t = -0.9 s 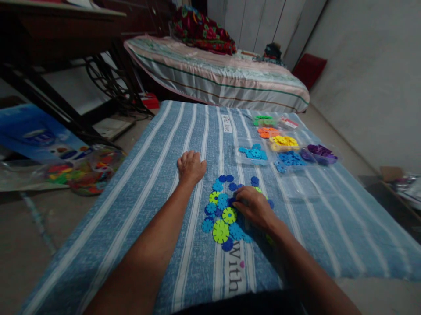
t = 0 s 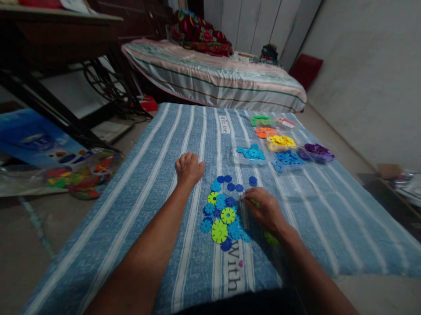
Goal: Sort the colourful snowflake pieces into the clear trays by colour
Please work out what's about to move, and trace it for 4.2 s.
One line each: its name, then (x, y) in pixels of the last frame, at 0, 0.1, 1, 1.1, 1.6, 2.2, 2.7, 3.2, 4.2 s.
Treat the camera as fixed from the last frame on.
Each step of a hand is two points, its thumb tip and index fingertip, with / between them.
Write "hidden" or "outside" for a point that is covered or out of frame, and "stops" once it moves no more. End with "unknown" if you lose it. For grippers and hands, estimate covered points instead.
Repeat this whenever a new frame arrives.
small dark blue snowflake piece: (243, 200) (257, 193) (287, 184) (287, 184) (287, 184) (287, 184) hidden hidden hidden
small dark blue snowflake piece: (230, 201) (230, 201) (230, 201) (230, 201) (230, 200) (296, 172) hidden hidden hidden
right hand: (247, 199)/(244, 203) (256, 194)/(253, 197) (292, 174)/(288, 177) (273, 183)/(268, 184) (231, 204)/(231, 204) (297, 171)/(297, 175) (266, 192)/(265, 192) (261, 200)/(260, 200) (266, 196)/(263, 197)

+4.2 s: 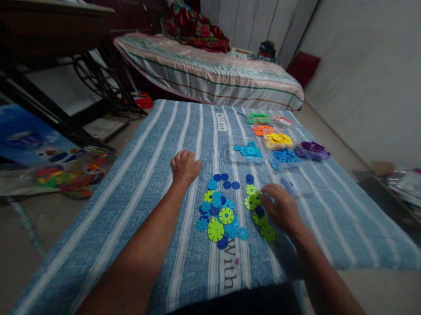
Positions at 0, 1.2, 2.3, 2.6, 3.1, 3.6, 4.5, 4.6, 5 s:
lime green snowflake piece: (255, 201) (255, 198) (256, 201) (258, 200) (306, 178) (306, 185) stops
lime green snowflake piece: (250, 203) (250, 203) (250, 203) (250, 203) (250, 203) (250, 203) (255, 203) (278, 183) (314, 181)
right hand: (263, 194)/(260, 195) (254, 200)/(254, 200) (252, 206)/(255, 200) (253, 202)/(255, 204) (306, 174)/(305, 178) (301, 174)/(299, 180) (261, 197)/(261, 201) (282, 182)/(281, 185) (316, 176)/(317, 182)

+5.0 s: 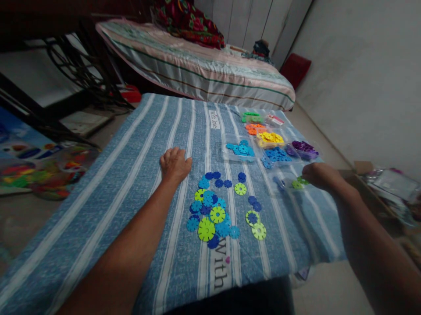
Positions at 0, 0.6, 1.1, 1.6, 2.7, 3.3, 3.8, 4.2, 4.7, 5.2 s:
lime green snowflake piece: (303, 180) (293, 177) (293, 177) hidden hidden hidden hidden hidden hidden hidden
lime green snowflake piece: (240, 189) (240, 189) (239, 189) (293, 176) (293, 176) hidden hidden hidden hidden hidden
lime green snowflake piece: (253, 219) (253, 219) (253, 219) (253, 219) (254, 218) (253, 216) (251, 213) (250, 211) (251, 213) (296, 176)
small dark blue snowflake piece: (253, 218) (253, 218) (253, 218) (253, 218) (247, 215) (245, 212) stops
right hand: (305, 175)/(305, 180) (253, 191)/(253, 194) (239, 191)/(243, 192) (299, 171)/(300, 174) (252, 218)/(257, 218) (253, 222)/(253, 214) (252, 220)/(248, 211) (251, 219)/(248, 209) (253, 212)/(253, 209) (305, 170)/(303, 172)

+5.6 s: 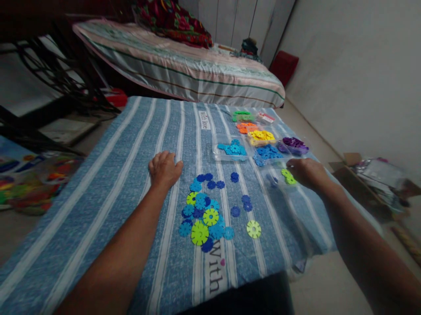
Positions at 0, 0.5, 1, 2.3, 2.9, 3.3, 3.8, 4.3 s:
lime green snowflake piece: (253, 229) (252, 228) (265, 208) (287, 176) hidden hidden hidden hidden
lime green snowflake piece: (210, 217) (210, 217) (210, 217) (210, 217) (216, 216) (271, 177) (292, 179) (292, 179)
right hand: (290, 170)/(288, 172) (254, 233)/(255, 229) (268, 207)/(273, 208) (228, 213)/(230, 212) (212, 223)/(218, 215) (270, 175)/(275, 180) (299, 169)/(301, 173) (253, 205)/(250, 201)

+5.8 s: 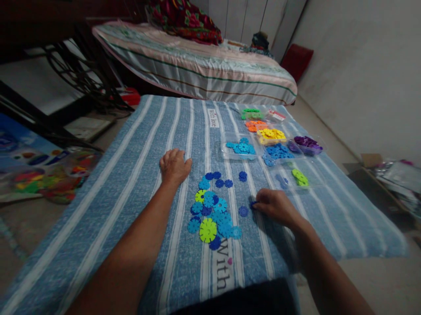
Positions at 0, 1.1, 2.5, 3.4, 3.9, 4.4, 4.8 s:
small dark blue snowflake piece: (253, 205) (272, 186) (280, 182) hidden hidden hidden hidden
small dark blue snowflake piece: (207, 211) (207, 211) (207, 211) (207, 211) (206, 211) (210, 211) (280, 166)
right hand: (254, 206)/(257, 206) (268, 189)/(269, 190) (288, 171)/(288, 173) (220, 204)/(221, 205) (209, 215)/(212, 209) (210, 211)/(213, 214) (280, 167)/(283, 169)

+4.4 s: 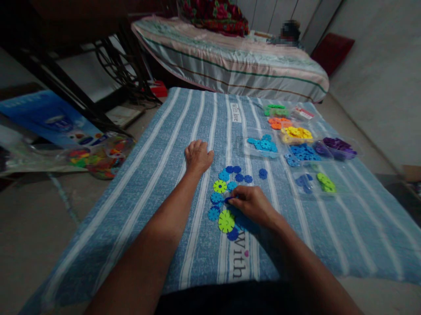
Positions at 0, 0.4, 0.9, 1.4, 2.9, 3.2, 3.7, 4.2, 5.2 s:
small dark blue snowflake piece: (229, 200) (308, 165) (308, 179) (308, 179) hidden hidden hidden hidden hidden
light blue snowflake piece: hidden (243, 222) (243, 222) (243, 218) (244, 215) (246, 213) (255, 175) hidden hidden
right hand: (229, 201)/(231, 204) (307, 165)/(310, 169) (309, 173)/(314, 178) (245, 226)/(242, 212) (247, 226)/(241, 213) (250, 218)/(250, 219) (254, 168)/(255, 171) (239, 196)/(237, 188) (234, 205)/(238, 195)

